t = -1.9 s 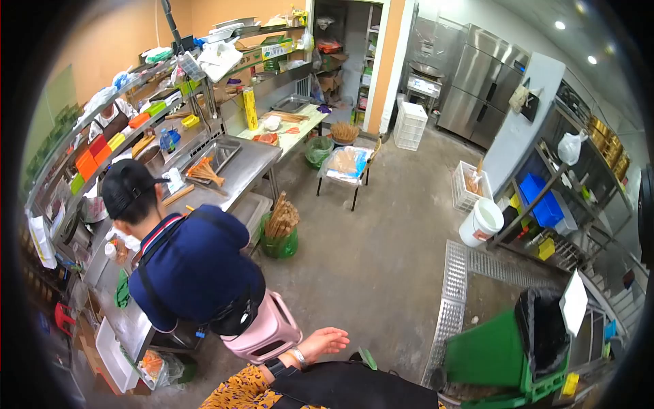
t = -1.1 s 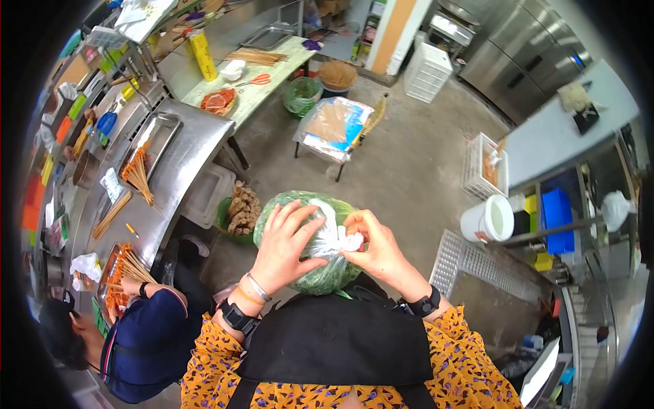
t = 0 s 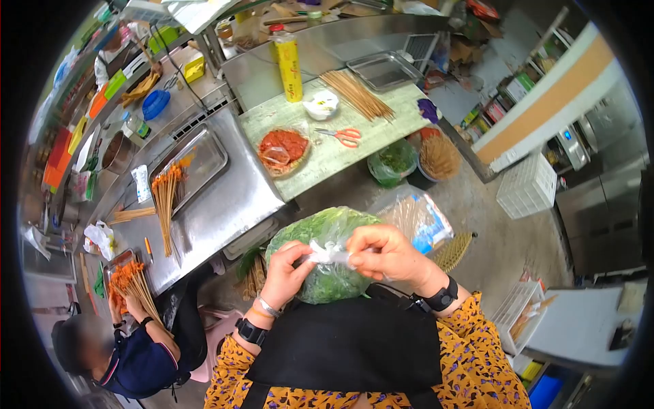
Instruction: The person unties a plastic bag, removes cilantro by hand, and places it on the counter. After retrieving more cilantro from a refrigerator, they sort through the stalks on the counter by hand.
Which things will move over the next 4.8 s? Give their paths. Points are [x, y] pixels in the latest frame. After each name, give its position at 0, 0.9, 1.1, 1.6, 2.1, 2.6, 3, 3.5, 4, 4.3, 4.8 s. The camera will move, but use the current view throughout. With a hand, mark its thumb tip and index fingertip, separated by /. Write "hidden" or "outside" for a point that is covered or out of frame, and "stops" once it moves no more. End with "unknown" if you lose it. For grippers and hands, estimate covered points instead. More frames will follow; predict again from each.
clear plastic bag of cilantro: [325, 254] [220, 188] [218, 190] [211, 192] [188, 184] [186, 184] [180, 188] [168, 189] [166, 196] stops
left hand: [314, 263]/[312, 256] [211, 213]/[197, 204] [213, 212]/[192, 207] [201, 218]/[198, 214] [168, 225]/[171, 220] [177, 235]/[172, 228] [155, 241]/[154, 232] [159, 220]/[151, 219] [158, 229]/[151, 225] [161, 229]/[152, 227] [156, 220]/[146, 218]
right hand: [350, 261]/[354, 265] [228, 180]/[224, 176] [228, 193]/[225, 190] [229, 172]/[229, 168] [220, 151]/[223, 141] [218, 160]/[218, 151] [220, 203]/[220, 204] [244, 205]/[222, 201] [231, 197]/[218, 195] [240, 204]/[234, 203] [237, 201]/[215, 196]

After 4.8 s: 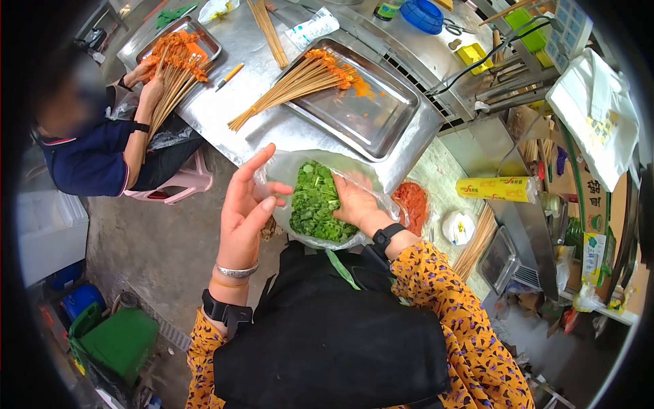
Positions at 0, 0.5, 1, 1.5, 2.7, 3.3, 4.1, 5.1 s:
clear plastic bag of cilantro: [322, 199] [327, 204] [334, 215] [320, 208] [333, 208] [356, 210] [354, 228] [361, 237]
left hand: [272, 200]/[264, 151] [269, 198]/[260, 147] [266, 228]/[263, 176] [256, 220]/[251, 176] [277, 211]/[267, 157] [292, 245]/[300, 202] [302, 179]/[310, 135] [327, 201]/[336, 156]
right hand: [338, 213]/[335, 178] [345, 228]/[342, 222] [333, 213]/[334, 205] [323, 195]/[318, 176] [334, 246]/[314, 238] [324, 220]/[320, 183] [348, 224]/[343, 204] [328, 229]/[333, 211]

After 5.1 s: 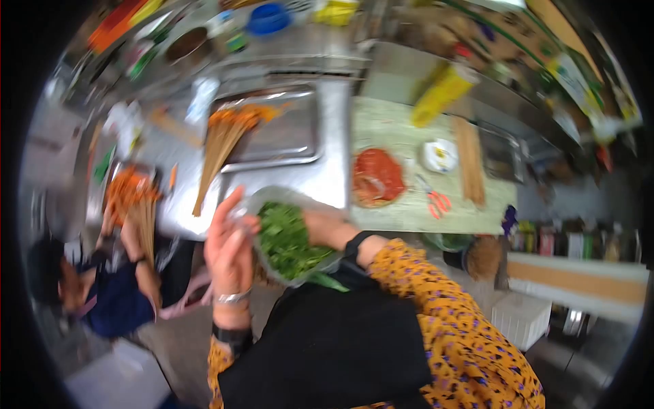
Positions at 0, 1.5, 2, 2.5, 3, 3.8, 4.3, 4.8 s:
clear plastic bag of cilantro: [291, 235] [350, 215] [346, 219] [341, 223] [349, 218] [341, 205] [313, 197] [297, 209]
white bowl with crumpled wrapper: [440, 155] [412, 136] [379, 110] stops
orange-handled scissors: [434, 198] [434, 198] [434, 198] [434, 198] [437, 182] [379, 110] stops
left hand: [239, 229]/[231, 193] [270, 234]/[256, 220] unknown
right hand: [307, 240]/[302, 224] [423, 153]/[421, 149] unknown

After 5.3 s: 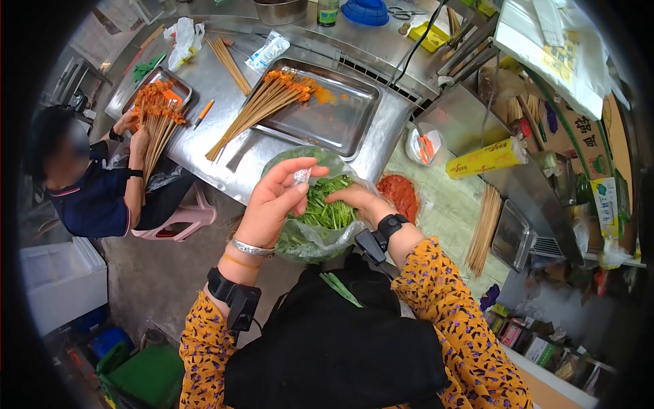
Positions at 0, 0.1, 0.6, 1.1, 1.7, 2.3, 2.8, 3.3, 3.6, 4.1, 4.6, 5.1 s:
clear plastic bag of cilantro: [315, 208] [315, 210] [319, 224] [320, 224] [318, 223] [318, 229] [307, 208] [311, 210] [311, 208] [313, 207] [308, 205] [308, 208]
bunch of cilantro: [329, 202] [332, 200] [330, 207] [333, 208] [333, 205] [325, 210] [346, 220] [346, 221] [344, 221] [353, 227] [349, 220] [349, 238]
left hand: [306, 187]/[313, 161] [307, 183]/[315, 158] [324, 176]/[331, 149] [320, 179]/[327, 153] [312, 183]/[318, 158] [321, 186]/[326, 161] [318, 228]/[324, 223] [321, 211]/[324, 205] [320, 212]/[326, 201] [326, 219]/[332, 217] [305, 208]/[311, 203] [309, 215]/[306, 214]
right hand: [326, 199]/[325, 189] [329, 199]/[326, 195] [324, 219]/[325, 194] [327, 203]/[323, 197] [333, 207]/[327, 198] [319, 219]/[328, 191] [333, 201]/[333, 204] [337, 204]/[335, 203] [335, 205]/[332, 205] [347, 209]/[345, 212] [352, 219]/[347, 219] [351, 231]/[348, 228]

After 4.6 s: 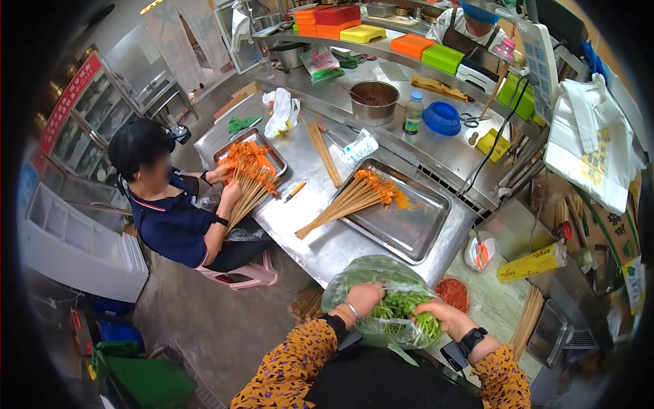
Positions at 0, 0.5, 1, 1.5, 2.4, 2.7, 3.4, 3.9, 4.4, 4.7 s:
clear plastic bag of cilantro: [378, 297] [377, 299] [361, 289] [362, 288] [373, 310] [378, 318] [402, 337] [396, 307] [386, 305] [388, 309]
bunch of cilantro: [411, 315] [408, 329] [407, 338] [466, 326] [497, 318] stops
left hand: [374, 299]/[381, 295] [377, 305]/[374, 303] [371, 295]/[369, 291] [369, 292]/[370, 287] [370, 295]/[368, 289] [369, 303]/[372, 299] [399, 310]/[410, 310] [381, 309]/[391, 304] [359, 319]/[355, 283] [355, 320]/[354, 289]
right hand: [414, 314]/[408, 313] [411, 323]/[408, 320] [426, 361]/[426, 358] [458, 372]/[456, 360] [488, 348]/[497, 345] [494, 342]/[496, 336] [352, 367]/[340, 342] [409, 313]/[418, 314] [402, 285]/[399, 288] [384, 293]/[379, 283]

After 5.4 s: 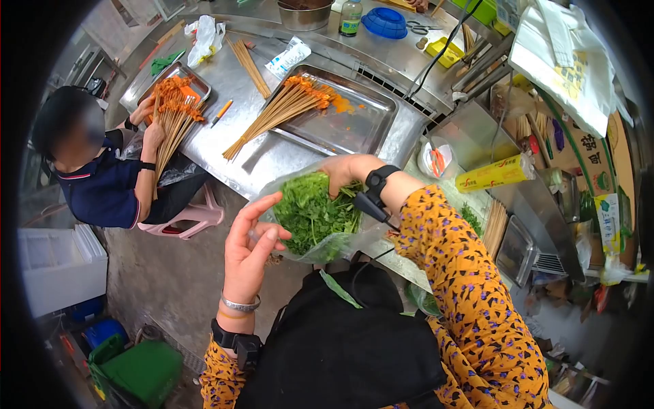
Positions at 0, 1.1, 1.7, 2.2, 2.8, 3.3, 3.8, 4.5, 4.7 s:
clear plastic bag of cilantro: [317, 215] [319, 211] [313, 215] [316, 213] [308, 215] [325, 250] [356, 215] [359, 203] [362, 203]
bunch of cilantro: hidden [323, 197] [316, 206] [314, 208] [313, 203] [329, 194] [550, 232] [464, 238] [466, 240]
left hand: [275, 229]/[272, 200] [280, 224]/[277, 195] [270, 228]/[267, 204] [268, 227]/[265, 203] [262, 210]/[261, 186] [256, 199]/[252, 178] [298, 190]/[298, 167] [304, 194]/[298, 171] [304, 197]/[299, 172]
right hand: [333, 197]/[322, 178] [321, 221]/[315, 201] [328, 212]/[314, 202] [328, 210]/[320, 198] [335, 198]/[321, 183] [381, 218]/[360, 189] [513, 262]/[520, 248] [456, 254]/[470, 250] [467, 260]/[476, 257]

